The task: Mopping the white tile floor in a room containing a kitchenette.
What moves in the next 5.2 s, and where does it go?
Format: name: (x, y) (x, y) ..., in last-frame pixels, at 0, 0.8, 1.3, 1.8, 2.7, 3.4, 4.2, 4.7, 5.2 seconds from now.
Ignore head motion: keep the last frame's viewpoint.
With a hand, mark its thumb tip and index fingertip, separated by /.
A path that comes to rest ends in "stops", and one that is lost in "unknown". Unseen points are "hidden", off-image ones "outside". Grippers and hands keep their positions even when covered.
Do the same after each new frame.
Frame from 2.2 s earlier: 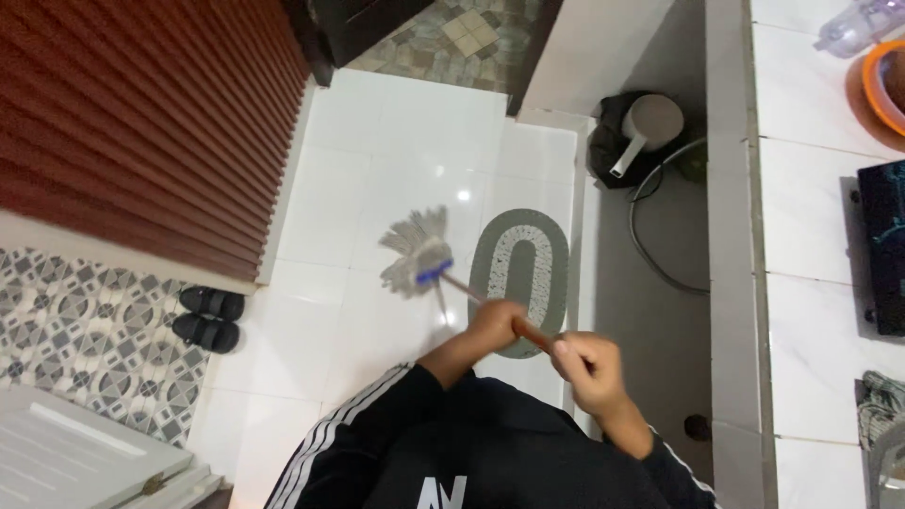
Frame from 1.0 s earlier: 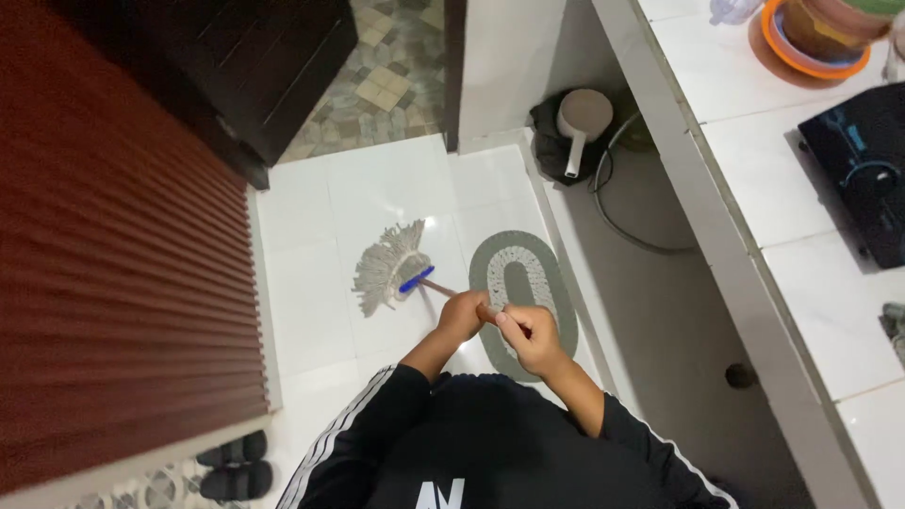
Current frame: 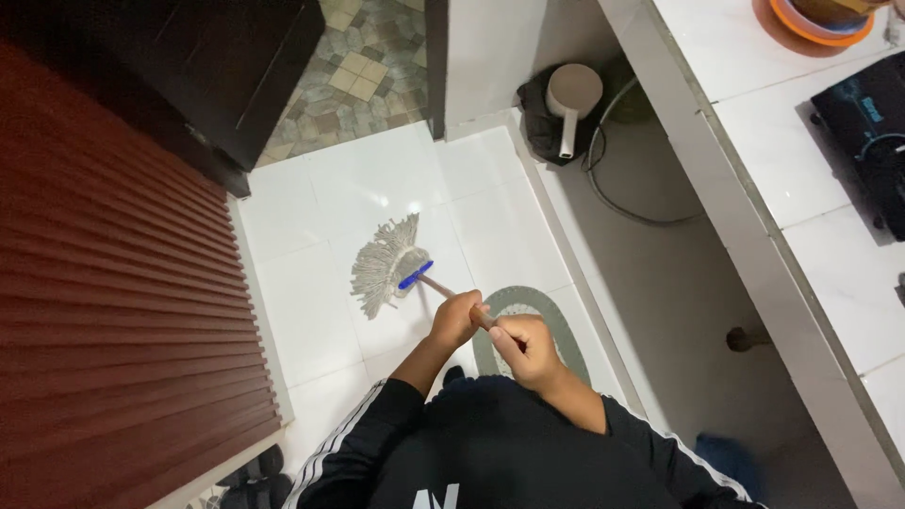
string mop with blue clamp and orange-brown handle: (444, 290) (536, 295) (554, 285) (586, 262) (609, 265) (559, 238) (476, 211) (553, 261) (543, 178)
left hand: (488, 307)/(474, 311) (577, 325)/(576, 322) (599, 312)/(586, 314) (627, 302)/(623, 301) (661, 290)/(653, 286) (624, 284)/(614, 280) (515, 248)/(514, 243) (602, 315)/(602, 312) (569, 219)/(571, 212)
right hand: (493, 330)/(513, 349) (661, 342)/(652, 370) (658, 326)/(664, 352) (723, 322)/(725, 350) (761, 282)/(776, 312) (761, 306)/(749, 341) (547, 256)/(554, 273) (690, 332)/(699, 357) (609, 226)/(618, 239)

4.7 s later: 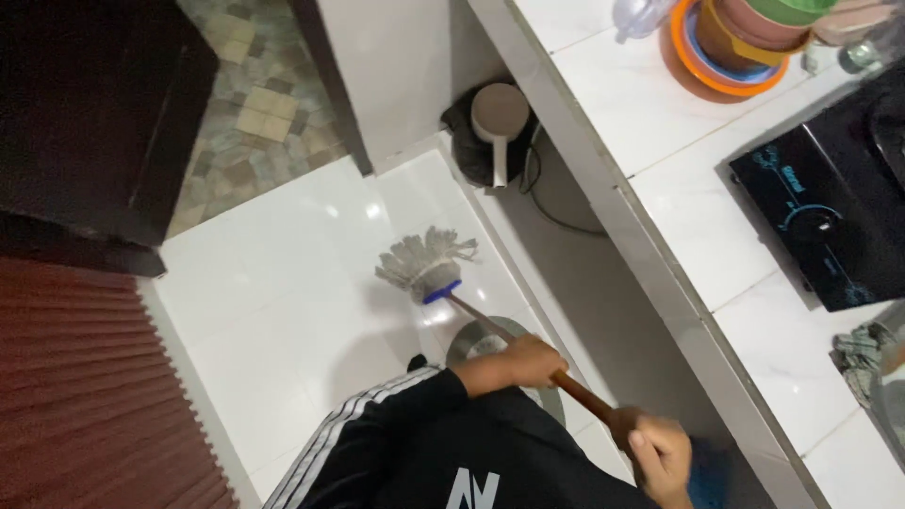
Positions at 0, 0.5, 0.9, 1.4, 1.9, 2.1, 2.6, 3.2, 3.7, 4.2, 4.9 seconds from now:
string mop with blue clamp and orange-brown handle: (501, 331) (491, 238) (538, 293) (465, 264) (398, 302) (378, 309) (351, 326) (342, 339) (403, 316) (369, 324) (381, 284)
left hand: (553, 380)/(553, 376) (521, 270)/(522, 262) (598, 339)/(595, 331) (517, 299)/(509, 297) (469, 319)/(454, 319) (449, 324)/(437, 323) (426, 343)/(414, 336) (413, 339)/(401, 343) (462, 330)/(449, 333) (435, 325)/(431, 326) (452, 295)/(445, 291)
right hand: (631, 426)/(641, 448) (553, 302)/(563, 314) (686, 349)/(677, 374) (568, 317)/(574, 339) (496, 315)/(506, 344) (464, 320)/(477, 349) (430, 354)/(445, 381) (413, 394)/(424, 395) (434, 396)/(448, 404) (453, 363)/(463, 374) (490, 306)/(490, 317)

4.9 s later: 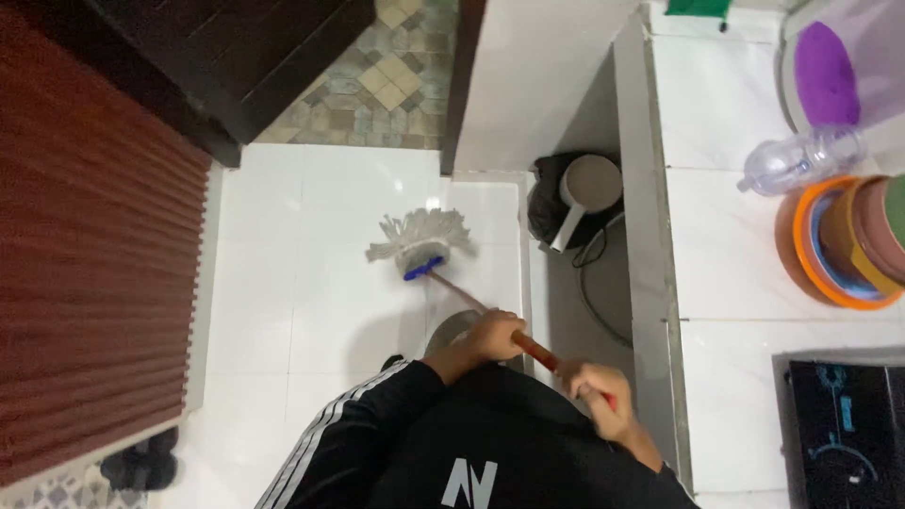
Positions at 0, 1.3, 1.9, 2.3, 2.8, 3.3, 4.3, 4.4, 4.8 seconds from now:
string mop with blue clamp and orange-brown handle: (472, 303) (363, 263) (343, 293) (365, 278) (377, 284) (415, 329) (406, 269) (418, 254) (382, 249)
left hand: (523, 342)/(518, 334) (434, 276)/(428, 279) (420, 288)/(411, 294) (438, 286)/(433, 285) (447, 294)/(431, 296) (490, 326)/(481, 324) (470, 282)/(460, 285) (476, 273)/(465, 276) (440, 263)/(432, 266)
right hand: (585, 381)/(579, 391) (464, 283)/(469, 299) (446, 262)/(449, 283) (478, 272)/(480, 297) (468, 291)/(469, 315) (531, 305)/(530, 330) (500, 301)/(498, 323) (496, 298)/(496, 320) (469, 278)/(468, 297)

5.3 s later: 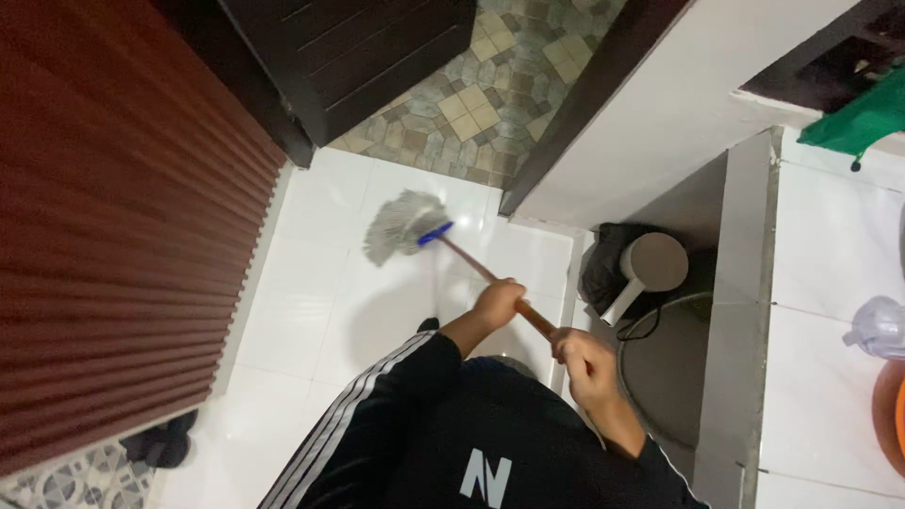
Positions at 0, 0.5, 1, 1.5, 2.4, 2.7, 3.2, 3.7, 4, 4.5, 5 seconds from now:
string mop with blue clamp and orange-brown handle: (481, 269) (478, 263) (342, 250) (394, 319) (358, 434) (366, 409) (339, 427) (385, 396) (374, 368) (251, 467) (310, 337)
left hand: (526, 301)/(516, 303) (515, 296)/(509, 296) (388, 255)/(390, 263) (461, 326)/(461, 328) (439, 414)/(431, 414) (445, 406)/(440, 401) (429, 424)/(419, 418) (460, 420)/(456, 411) (436, 391)/(427, 386) (353, 449)/(343, 449) (369, 351)/(363, 352)
right hand: (566, 341)/(559, 358) (539, 323)/(530, 339) (411, 280)/(411, 299) (509, 360)/(510, 383) (481, 416)/(477, 441) (491, 447)/(484, 467) (441, 466)/(436, 488) (480, 484)/(473, 508) (402, 469)/(399, 475) (349, 472)/(358, 496) (348, 420)/(349, 427)

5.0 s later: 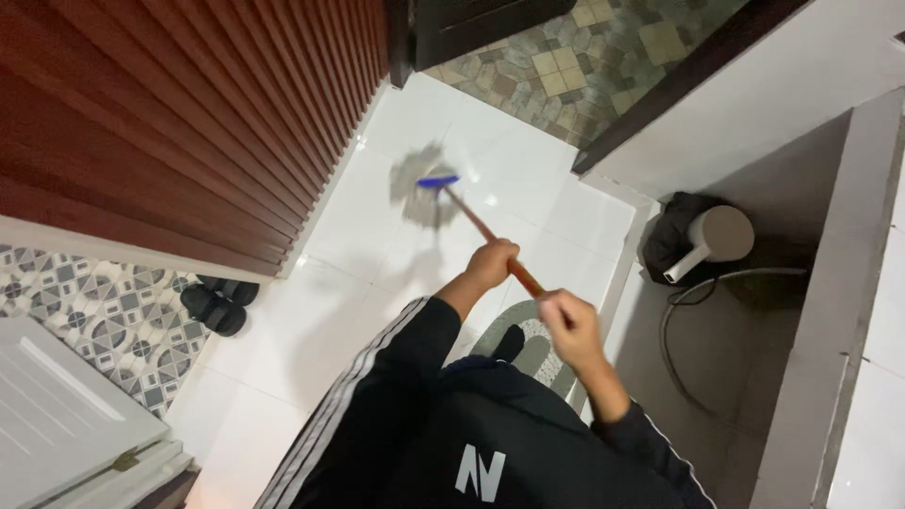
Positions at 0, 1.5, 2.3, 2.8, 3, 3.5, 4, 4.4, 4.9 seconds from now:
string mop with blue clamp and orange-brown handle: (484, 230) (412, 282) (448, 219) (408, 153) (408, 119) (427, 171) (450, 160) (481, 230) (504, 176)
left hand: (517, 263)/(510, 263) (468, 292)/(462, 295) (500, 241)/(490, 245) (467, 190)/(460, 195) (458, 168)/(448, 168) (481, 221)/(478, 221) (488, 212)/(474, 208) (516, 281)/(512, 278) (521, 229)/(510, 224)
right hand: (544, 304)/(540, 312) (530, 288)/(539, 318) (560, 230)/(568, 261) (517, 147)/(514, 182) (484, 144)/(477, 175) (546, 180)/(536, 219) (505, 227)/(502, 250) (599, 292)/(586, 327) (539, 247)/(537, 268)

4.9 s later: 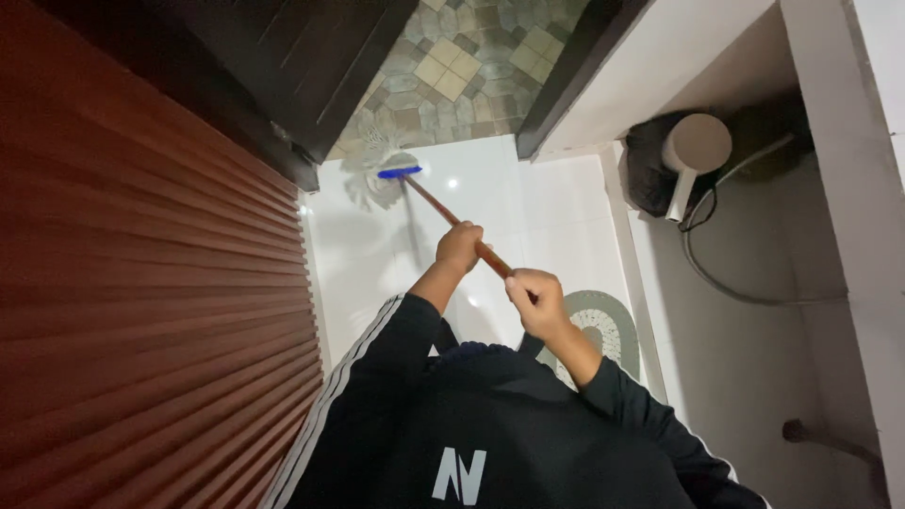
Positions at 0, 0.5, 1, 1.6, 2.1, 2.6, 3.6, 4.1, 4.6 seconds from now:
string mop with blue clamp and orange-brown handle: (448, 216) (526, 283) (605, 207) (663, 279) (796, 259) (668, 301) (578, 337) (584, 309) (603, 331)
left hand: (492, 246)/(479, 246) (577, 313)/(569, 311) (628, 251)/(611, 251) (693, 309)/(682, 309) (877, 288)/(824, 284) (699, 329)/(689, 324) (616, 368)/(609, 358) (617, 334)/(608, 331) (630, 360)/(614, 355)
right hand: (512, 281)/(521, 299) (695, 323)/(686, 361) (677, 275)/(687, 299) (863, 319)/(851, 348) outside (805, 382)/(814, 385) (712, 423)/(712, 412) (714, 396)/(705, 396) (717, 429)/(718, 430)

